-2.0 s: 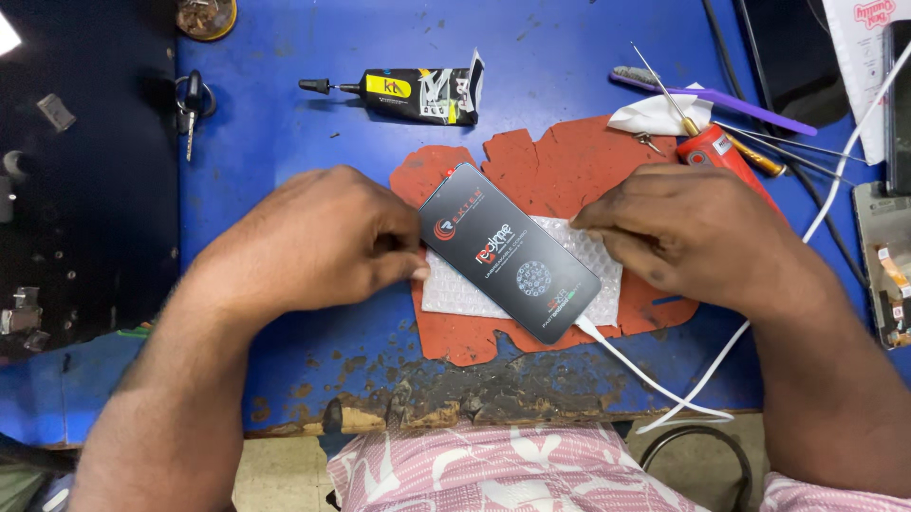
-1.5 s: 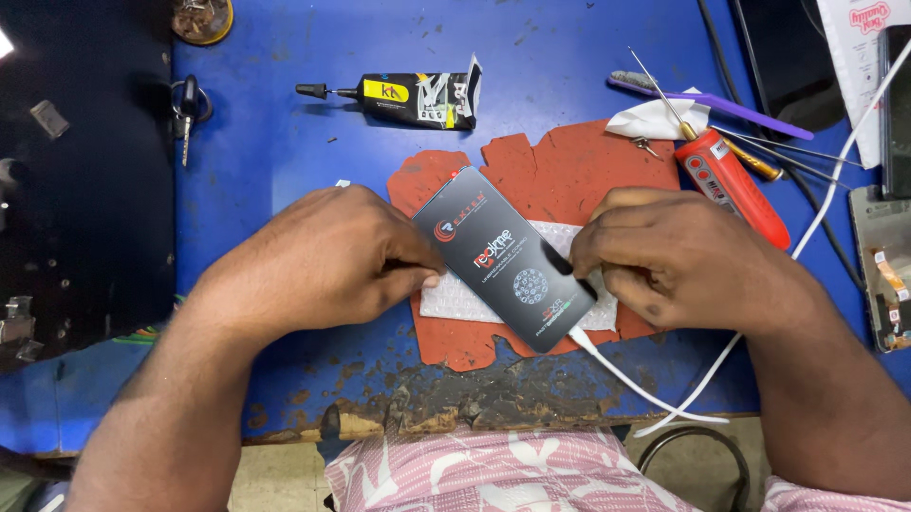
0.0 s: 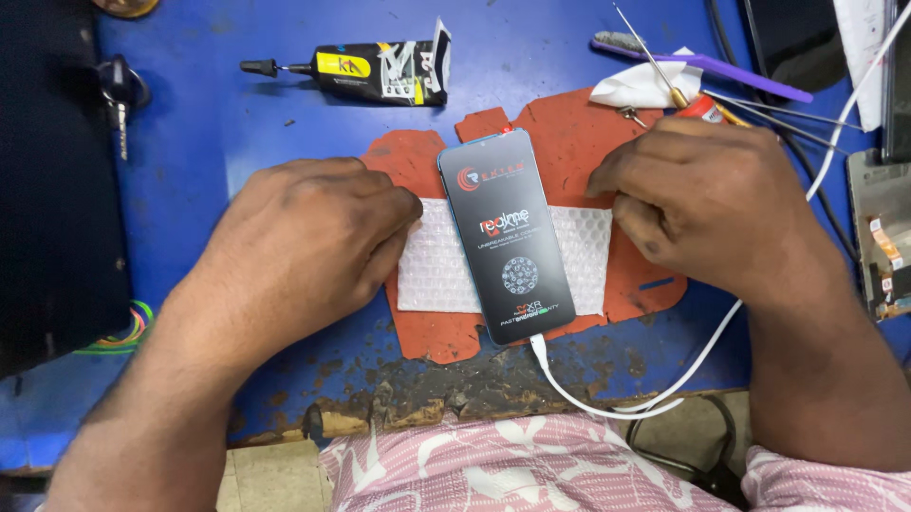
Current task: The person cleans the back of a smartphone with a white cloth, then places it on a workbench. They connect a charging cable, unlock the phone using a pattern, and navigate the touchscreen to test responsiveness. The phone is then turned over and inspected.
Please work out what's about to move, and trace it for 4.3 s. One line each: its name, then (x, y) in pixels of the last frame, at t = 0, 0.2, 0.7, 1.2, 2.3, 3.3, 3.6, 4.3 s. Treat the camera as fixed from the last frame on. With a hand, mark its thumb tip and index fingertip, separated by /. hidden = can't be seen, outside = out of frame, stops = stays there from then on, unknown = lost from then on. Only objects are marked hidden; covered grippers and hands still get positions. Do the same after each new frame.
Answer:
left hand: (402, 235)/(396, 228) (404, 240)/(400, 231) (404, 230)/(408, 217) (412, 250)/(424, 228) (424, 273)/(441, 248) (419, 271)/(427, 253) stops
right hand: (625, 187)/(607, 185) (614, 199)/(593, 196) (615, 201)/(593, 198) (609, 210)/(584, 196) (594, 228)/(569, 213) stops

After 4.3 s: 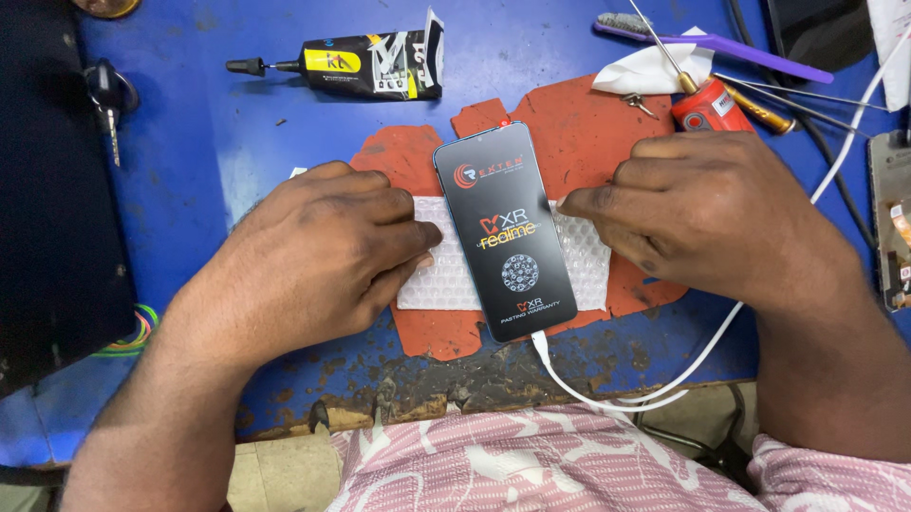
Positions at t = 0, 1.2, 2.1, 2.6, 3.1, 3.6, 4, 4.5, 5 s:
right hand: (595, 219)/(574, 205) (625, 279)/(512, 246) (579, 214)/(575, 191) stops

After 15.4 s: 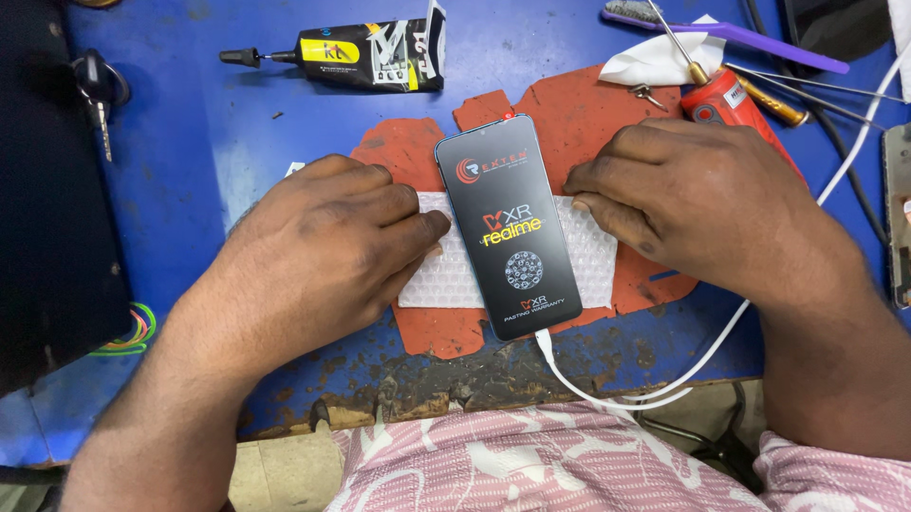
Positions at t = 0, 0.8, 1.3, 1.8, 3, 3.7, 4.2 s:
left hand: (418, 256)/(434, 232) (416, 258)/(435, 232) (418, 259)/(435, 234) (417, 260)/(434, 235) (447, 356)/(496, 311) stops
right hand: (585, 217)/(580, 190) (585, 218)/(580, 190) (586, 218)/(581, 190) (585, 219)/(580, 191) (584, 309)/(555, 279) (591, 331)/(546, 299) (595, 330)/(553, 295)

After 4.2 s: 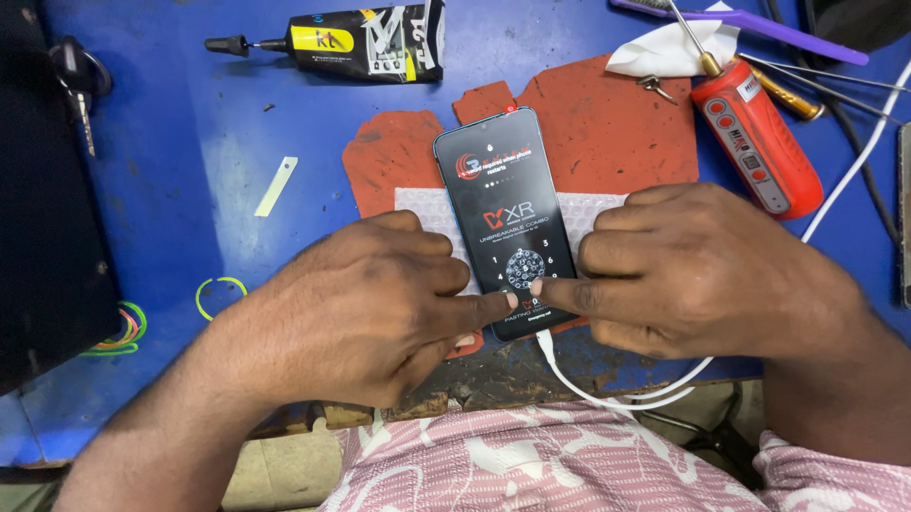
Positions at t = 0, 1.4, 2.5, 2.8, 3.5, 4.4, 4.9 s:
left hand: (447, 358)/(497, 307) (435, 331)/(440, 310) (422, 221)/(435, 166) (431, 219)/(440, 146) (459, 258)/(467, 161) (423, 209)/(423, 164) (422, 206)/(424, 157)
right hand: (598, 325)/(556, 289) (592, 248)/(600, 237) (638, 194)/(612, 167) (635, 199)/(609, 168) (620, 194)/(596, 169) (598, 219)/(556, 199) (521, 250)/(494, 165)

